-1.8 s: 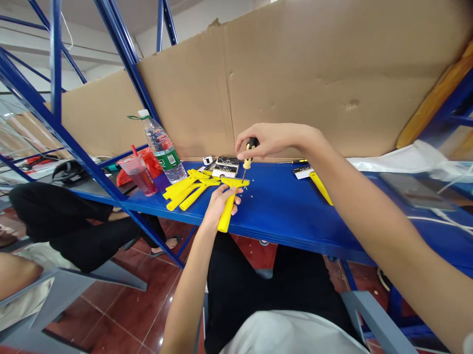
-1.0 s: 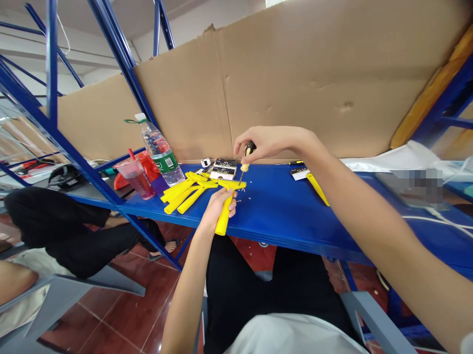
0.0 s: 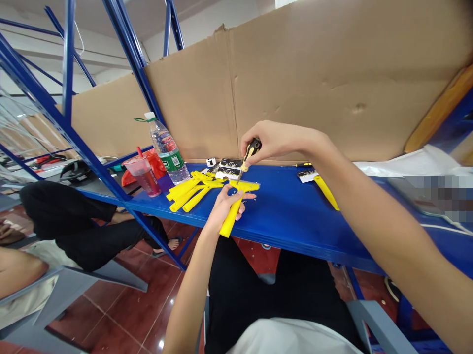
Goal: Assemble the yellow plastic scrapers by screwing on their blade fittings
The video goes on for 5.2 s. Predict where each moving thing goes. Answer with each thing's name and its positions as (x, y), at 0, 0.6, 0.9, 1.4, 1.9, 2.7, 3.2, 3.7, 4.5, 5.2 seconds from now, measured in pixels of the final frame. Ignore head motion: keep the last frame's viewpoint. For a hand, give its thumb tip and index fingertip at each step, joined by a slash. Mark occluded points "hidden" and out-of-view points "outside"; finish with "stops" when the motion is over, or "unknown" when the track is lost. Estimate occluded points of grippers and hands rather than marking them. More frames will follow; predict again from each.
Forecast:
right hand: (243, 168)/(248, 161) (235, 162)/(245, 161) (241, 167)/(236, 160) (240, 162)/(236, 156) (239, 164)/(242, 156) (244, 168)/(246, 166) (238, 165)/(241, 162) (243, 163)/(245, 155) (240, 162)/(240, 155) (239, 164)/(240, 157)

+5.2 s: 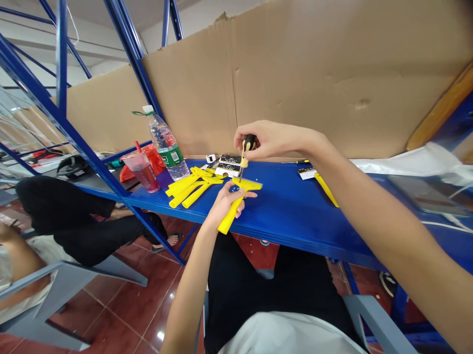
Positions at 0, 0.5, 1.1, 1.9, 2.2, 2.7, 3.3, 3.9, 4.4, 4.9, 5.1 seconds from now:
black and yellow screwdriver: (245, 158) (247, 156) (247, 158) (245, 158) (244, 160) (245, 158) (245, 158) (251, 156) (272, 156) (272, 158) (269, 162)
yellow plastic scraper: (234, 206) (235, 205) (235, 205) (235, 205) (236, 205) (236, 206) (235, 205) (235, 205) (233, 203) (226, 198) (227, 190)
yellow blade clamp strip: (248, 184) (248, 183) (247, 183) (247, 184) (247, 184) (248, 184) (246, 183) (246, 182) (243, 179) (226, 173) (230, 175)
left hand: (248, 188)/(240, 185) (249, 187)/(240, 185) (249, 186)/(240, 186) (249, 187)/(239, 186) (251, 187)/(239, 185) (251, 187)/(239, 185) (250, 187)/(240, 186) (250, 186)/(238, 186) (246, 184)/(234, 184) (237, 181)/(227, 178) (233, 188)/(233, 178)
right hand: (240, 159)/(240, 152) (240, 157)/(238, 145) (241, 157)/(239, 148) (241, 158)/(238, 148) (238, 161)/(238, 152) (239, 161)/(238, 150) (240, 159)/(239, 150) (249, 159)/(255, 152) (275, 152)/(276, 151) (275, 154)/(276, 154) (272, 158)/(272, 157)

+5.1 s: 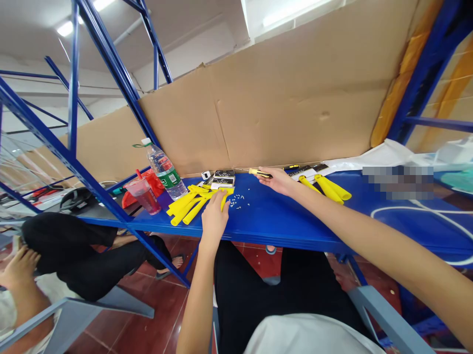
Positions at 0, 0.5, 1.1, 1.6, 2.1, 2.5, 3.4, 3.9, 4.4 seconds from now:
black and yellow screwdriver: (257, 173) (254, 177) (251, 175) (261, 169) (221, 164) (232, 163) (293, 173) (296, 171) (286, 185)
yellow plastic scraper: (222, 204) (223, 201) (226, 212) (212, 212) (179, 214) (181, 202) hidden hidden hidden
yellow plastic scraper: (308, 185) (308, 185) (308, 185) (308, 185) (308, 185) (308, 185) (314, 185) (290, 170) (271, 187)
black and white cardboard blade sleeve: (297, 174) (297, 174) (297, 174) (297, 174) (297, 174) (297, 174) (290, 171) (275, 165) (257, 189)
yellow blade clamp strip: (223, 189) (231, 193) (234, 189) (244, 182) hidden hidden hidden hidden hidden
left hand: (227, 201)/(227, 191) (228, 204)/(232, 196) (233, 195)/(230, 194) (220, 196)/(214, 196) (181, 195)/(176, 199) (187, 190)/(186, 191) (232, 199)/(232, 195) (246, 203)/(249, 197) (245, 196)/(248, 193)
right hand: (259, 169)/(259, 169) (255, 174)/(255, 173) (239, 189)/(248, 183) (247, 181)/(258, 177) (219, 174)/(221, 171) (233, 171)/(237, 172) (294, 182)/(297, 181) (280, 175)/(292, 180) (268, 195)/(285, 196)

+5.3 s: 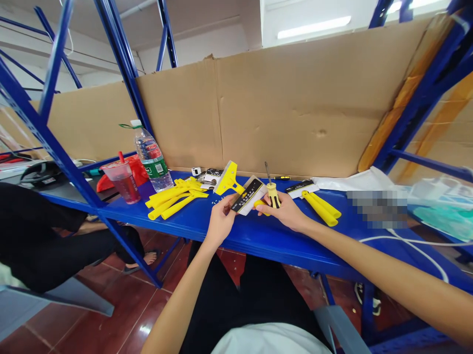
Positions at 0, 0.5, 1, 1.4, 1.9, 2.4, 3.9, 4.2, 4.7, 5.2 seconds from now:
black and yellow screwdriver: (272, 192) (269, 198) (277, 195) (279, 198) (274, 201) (273, 204) (231, 141) (232, 157) (258, 172) (250, 182)
yellow plastic scraper: (241, 191) (228, 198) (229, 204) (218, 203) (219, 205) (208, 204) (178, 205) (177, 209) (210, 214) (213, 211)
black and white cardboard blade sleeve: (248, 197) (245, 204) (239, 209) (238, 208) (241, 213) (240, 215) (209, 148) (211, 160) (214, 179) (214, 179)
left hand: (243, 208)/(241, 197) (238, 199)/(238, 196) (233, 195)/(238, 194) (224, 192)/(231, 193) (224, 193)/(232, 193) (214, 189)/(222, 183) (190, 187)/(188, 190) (205, 189)/(203, 190) (221, 196)/(216, 193) (222, 196)/(217, 192)
right hand: (253, 210)/(270, 205) (253, 210)/(255, 200) (256, 203)/(275, 207) (257, 204)/(275, 209) (254, 212)/(273, 214) (253, 216)/(273, 215) (221, 150)/(234, 150) (224, 154)/(233, 166) (255, 166)/(261, 176) (246, 175)/(254, 185)

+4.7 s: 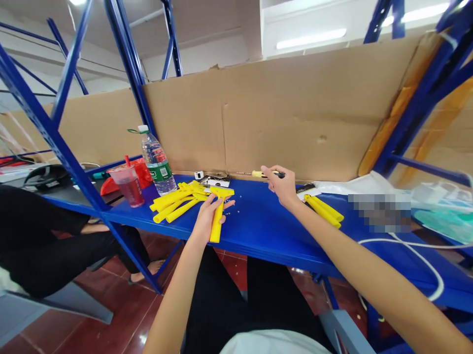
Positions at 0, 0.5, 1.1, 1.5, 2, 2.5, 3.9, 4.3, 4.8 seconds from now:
black and yellow screwdriver: (262, 174) (253, 185) (246, 179) (244, 177) (244, 180) (244, 181) (249, 179) (244, 176) (248, 178)
right hand: (259, 168)/(265, 178) (251, 177)/(258, 187) (238, 166)/(252, 169) (238, 170)/(248, 168) (237, 174)/(245, 170) (236, 174)/(243, 163) (244, 171)/(255, 156) (239, 170)/(249, 159) (243, 172)/(251, 162)

